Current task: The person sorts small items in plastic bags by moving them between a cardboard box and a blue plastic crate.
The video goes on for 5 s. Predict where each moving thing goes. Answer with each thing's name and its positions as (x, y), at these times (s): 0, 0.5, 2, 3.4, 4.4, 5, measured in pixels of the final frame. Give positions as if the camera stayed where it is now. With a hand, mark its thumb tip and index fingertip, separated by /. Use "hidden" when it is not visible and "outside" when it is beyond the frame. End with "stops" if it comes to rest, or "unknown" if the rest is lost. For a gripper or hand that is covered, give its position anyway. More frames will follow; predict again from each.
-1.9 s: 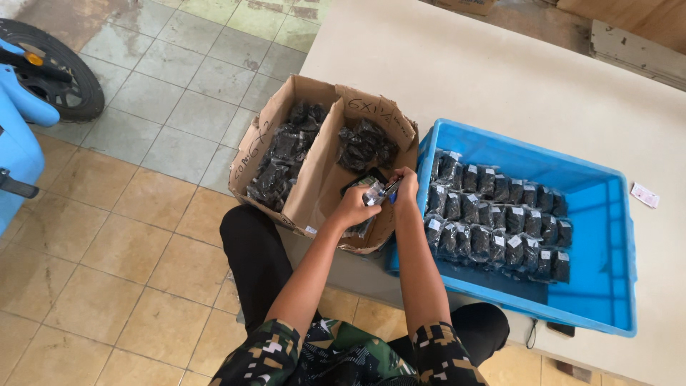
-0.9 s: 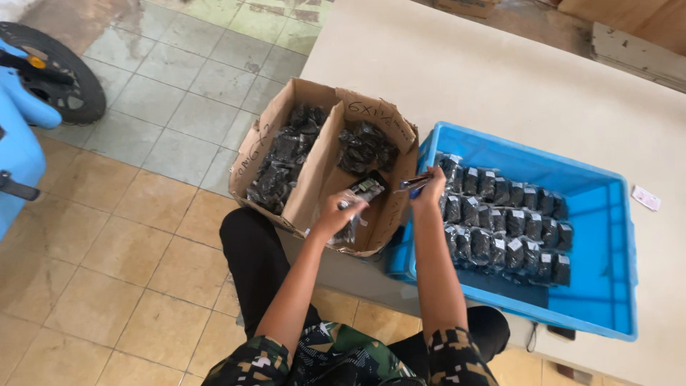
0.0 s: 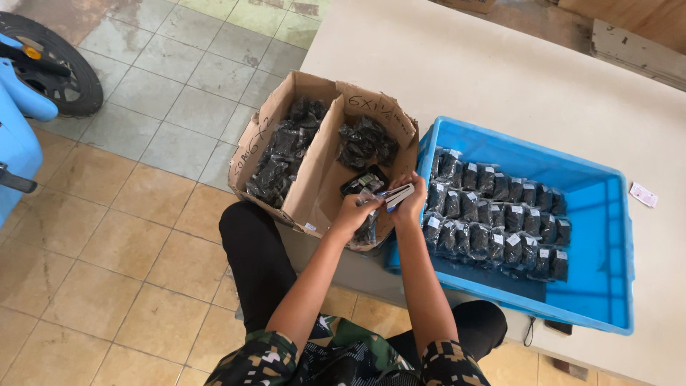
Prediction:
blue and silver stapler: (399, 196) (412, 197) (408, 193) (384, 187) (385, 181) (380, 181)
small clear bag of black screws: (367, 217) (354, 206) (372, 211) (364, 193) stops
left hand: (391, 200)/(387, 203) (372, 202)/(364, 195) (397, 221)/(388, 201) (373, 190)/(370, 193) (385, 198)/(376, 190) (381, 207)/(372, 207)
right hand: (418, 174)/(408, 189) (434, 178)/(420, 187) (451, 180)/(415, 191) (391, 203)/(396, 181) (385, 196)/(385, 178) (389, 193)/(387, 174)

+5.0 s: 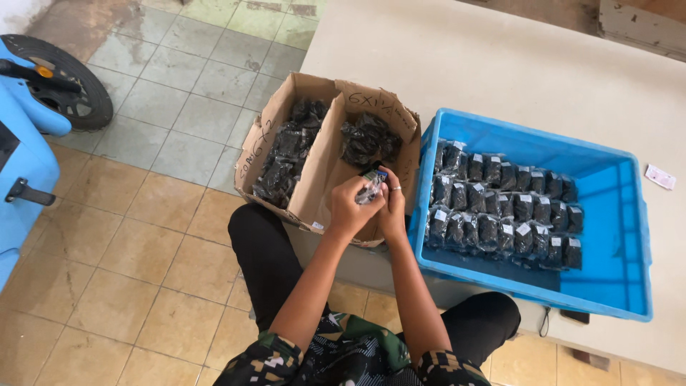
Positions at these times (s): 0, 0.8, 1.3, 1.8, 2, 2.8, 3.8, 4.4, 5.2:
blue and silver stapler: (381, 176) (391, 202) (381, 200) (378, 200) (378, 201) (378, 202) (370, 206) (389, 215) (401, 185)
small clear bag of black screws: (369, 192) (361, 228) (368, 227) (359, 221) (360, 222) (358, 222) (355, 236) (356, 251) (332, 231)
left hand: (382, 201)/(373, 202) (388, 229)/(379, 213) (386, 223)/(388, 216) (382, 219)/(385, 209) (385, 221)/(387, 209) (382, 224)/(381, 213) (375, 215)/(373, 229) (382, 233)/(381, 247) (355, 212)/(354, 216)
right hand: (391, 187)/(388, 169) (407, 188)/(414, 164) (392, 196)/(386, 177) (393, 198)/(393, 193) (397, 197)/(394, 190) (397, 200)/(391, 194) (392, 210)/(393, 182) (393, 228)/(382, 199) (376, 184)/(397, 189)

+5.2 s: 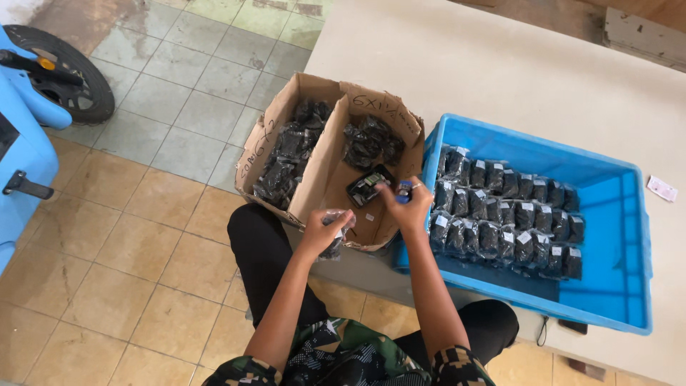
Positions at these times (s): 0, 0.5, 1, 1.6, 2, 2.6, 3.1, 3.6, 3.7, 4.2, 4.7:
blue and silver stapler: (404, 192) (385, 201) (401, 207) (413, 201) (404, 212) (414, 204) (412, 167) (409, 151) (410, 153) (407, 163) (401, 182)
small clear bag of black screws: (333, 236) (335, 232) (354, 225) (369, 221) (364, 221) (373, 222) (377, 189) (377, 174) (377, 184) (378, 184) (373, 199)
left hand: (357, 217)/(356, 221) (339, 208)/(337, 209) (355, 211)/(355, 222) (374, 210)/(376, 220) (366, 204)/(371, 216) (382, 213)/(385, 209) (389, 177)/(389, 176) (402, 165)/(400, 148) (401, 169)/(400, 163) (388, 162)/(392, 166) (389, 194)/(386, 179)
right hand: (379, 190)/(400, 196) (384, 221)/(390, 192) (366, 232)/(391, 213) (384, 213)/(394, 205) (376, 226)/(397, 216) (384, 217)/(404, 207) (383, 184)/(391, 174) (388, 164)/(403, 149) (388, 166)/(401, 152) (384, 174)/(400, 163) (383, 189)/(397, 182)

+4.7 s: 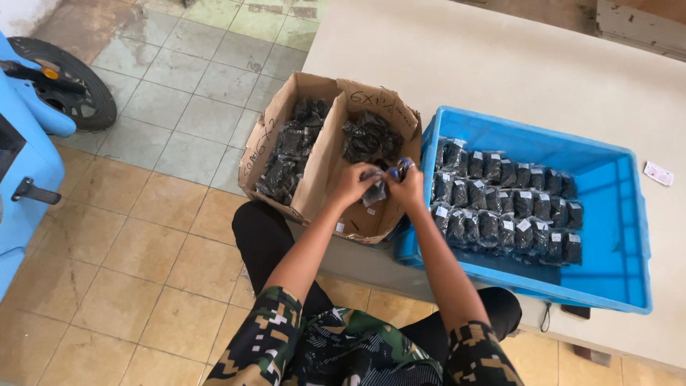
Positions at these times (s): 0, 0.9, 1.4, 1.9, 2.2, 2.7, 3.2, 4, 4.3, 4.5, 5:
blue and silver stapler: (400, 170) (398, 196) (414, 199) (401, 183) (397, 184) (400, 185) (405, 184) (403, 184) (403, 185) (399, 191) (395, 190)
small clear bag of black screws: (373, 188) (375, 197) (377, 200) (376, 197) (377, 200) (378, 203) (380, 206) (369, 204) (372, 195) stops
left hand: (388, 181)/(385, 167) (379, 196)/(380, 195) (384, 192)/(385, 192) (385, 191)/(387, 190) (383, 194)/(385, 193) (388, 199)/(391, 195) (389, 203)/(392, 199) (384, 186)/(383, 182) (381, 185)/(375, 173) (374, 175)/(374, 179) (378, 178)/(378, 183)
right hand: (382, 177)/(396, 170) (387, 214)/(402, 188) (431, 179)/(421, 185) (442, 175)/(414, 170) (432, 173)/(401, 178) (432, 176)/(401, 183) (435, 172)/(402, 185) (379, 196)/(393, 197) (379, 190)/(392, 195) (378, 191)/(390, 197) (377, 192)/(386, 198)

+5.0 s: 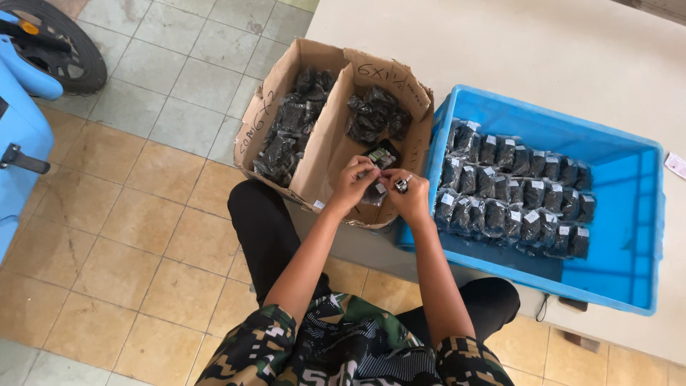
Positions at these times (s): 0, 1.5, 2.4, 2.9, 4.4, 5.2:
blue and silver stapler: (401, 184) (401, 162) (403, 168) (425, 166) (414, 166) (375, 201)
small clear bag of black screws: (373, 190) (377, 175) (378, 186) (382, 185) (382, 197) (354, 192)
left hand: (383, 171)/(383, 177) (386, 163)/(388, 163) (387, 177)/(388, 175) (388, 176)/(389, 177) (388, 179)/(388, 180) (347, 144)/(350, 157)
right hand: (381, 185)/(391, 193) (387, 170)/(393, 169) (388, 175)/(397, 175) (464, 155)/(436, 155) (462, 161)/(422, 164) (359, 186)/(363, 186)

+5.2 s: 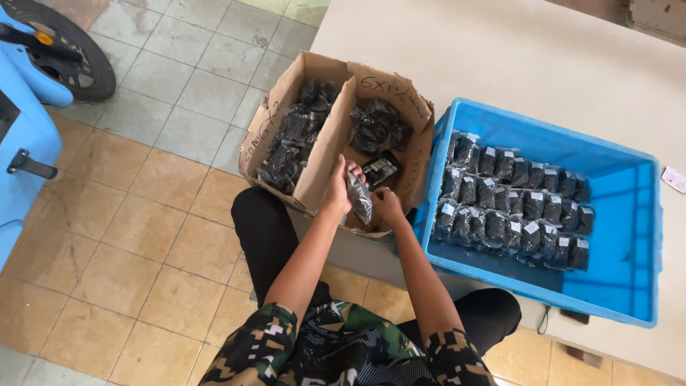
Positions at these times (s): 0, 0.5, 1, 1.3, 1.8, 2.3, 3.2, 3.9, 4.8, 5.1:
blue and silver stapler: (379, 207) (356, 227) stops
small clear bag of black screws: (359, 198) (381, 174) (386, 167) (376, 160) (370, 171) (378, 176) (418, 128) (406, 117) (505, 106) (505, 106)
left hand: (352, 151)/(355, 164) (375, 165)/(379, 165) (385, 173)/(377, 161) (384, 168)/(375, 156) (390, 181)/(377, 170) (391, 181)/(378, 161) (407, 160)/(411, 115) (398, 158)/(406, 123) (356, 145)/(350, 110) (365, 171)/(348, 129)
right hand: (362, 193)/(366, 193) (370, 189)/(382, 184) (377, 180)/(394, 163) (378, 183)/(390, 163) (372, 185)/(387, 162) (366, 200)/(390, 166) (403, 159)/(424, 124) (401, 150)/(417, 113) (367, 145)/(379, 110) (383, 130)/(392, 99)

